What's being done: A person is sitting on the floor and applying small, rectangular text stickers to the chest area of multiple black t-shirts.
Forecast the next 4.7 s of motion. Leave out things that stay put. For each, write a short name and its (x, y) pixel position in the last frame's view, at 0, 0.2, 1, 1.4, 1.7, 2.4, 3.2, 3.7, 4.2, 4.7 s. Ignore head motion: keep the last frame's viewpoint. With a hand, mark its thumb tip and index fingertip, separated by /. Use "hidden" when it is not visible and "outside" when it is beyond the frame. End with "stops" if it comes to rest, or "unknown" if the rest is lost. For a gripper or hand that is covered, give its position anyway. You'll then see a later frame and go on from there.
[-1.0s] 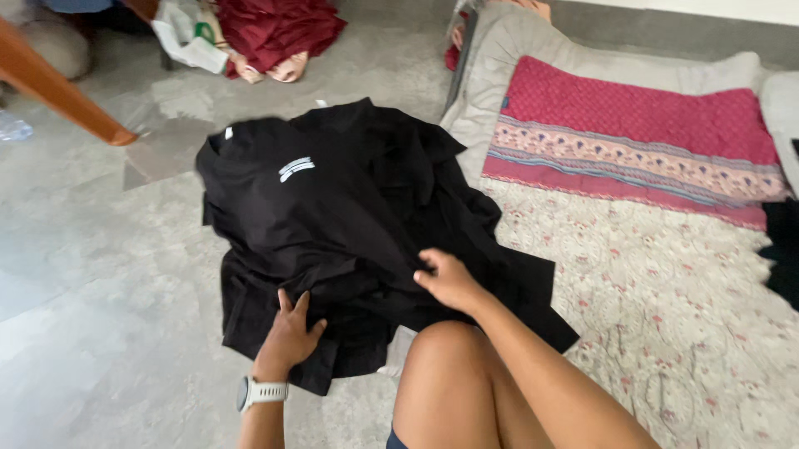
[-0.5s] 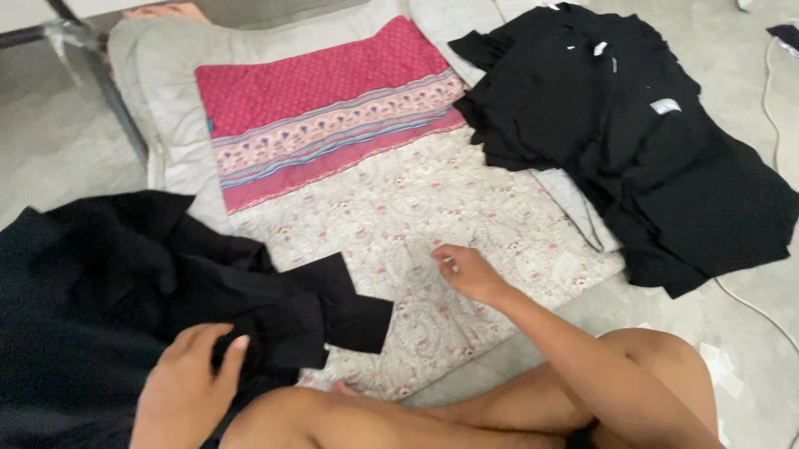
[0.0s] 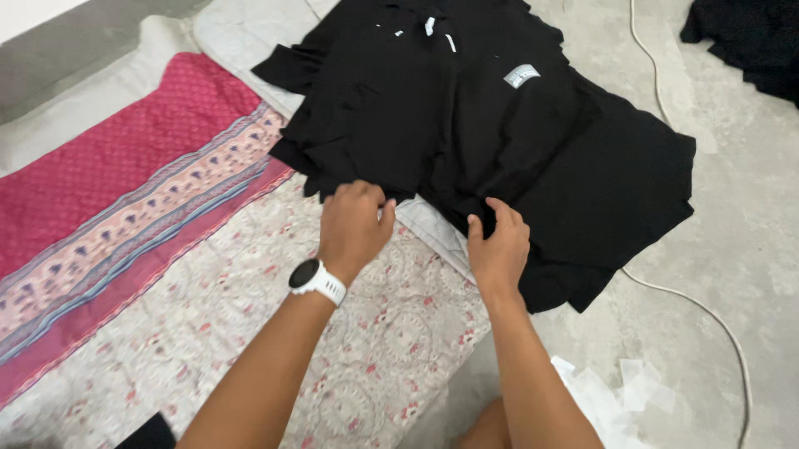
black t-shirt: (493, 110) (493, 110) (486, 144) (368, 291) (252, 447) (268, 419) stops
translucent sticker backing film: (522, 76) (522, 76) (526, 113) (386, 257) (264, 402) (296, 352) (286, 360) (287, 359) (293, 352) (305, 334)
left hand: (388, 208)/(378, 203) (382, 137)/(350, 133) (286, 139)/(293, 167) (81, 371)/(92, 390) outside (267, 403)/(247, 369) (274, 393)/(245, 348) stops
right hand: (472, 220)/(487, 200) (461, 211)/(480, 190) (438, 236)/(491, 190) (415, 334)/(394, 314) outside (302, 375)/(302, 362) (291, 382)/(288, 383) (291, 373)/(288, 376) (301, 352)/(300, 357) (314, 325)/(318, 328)

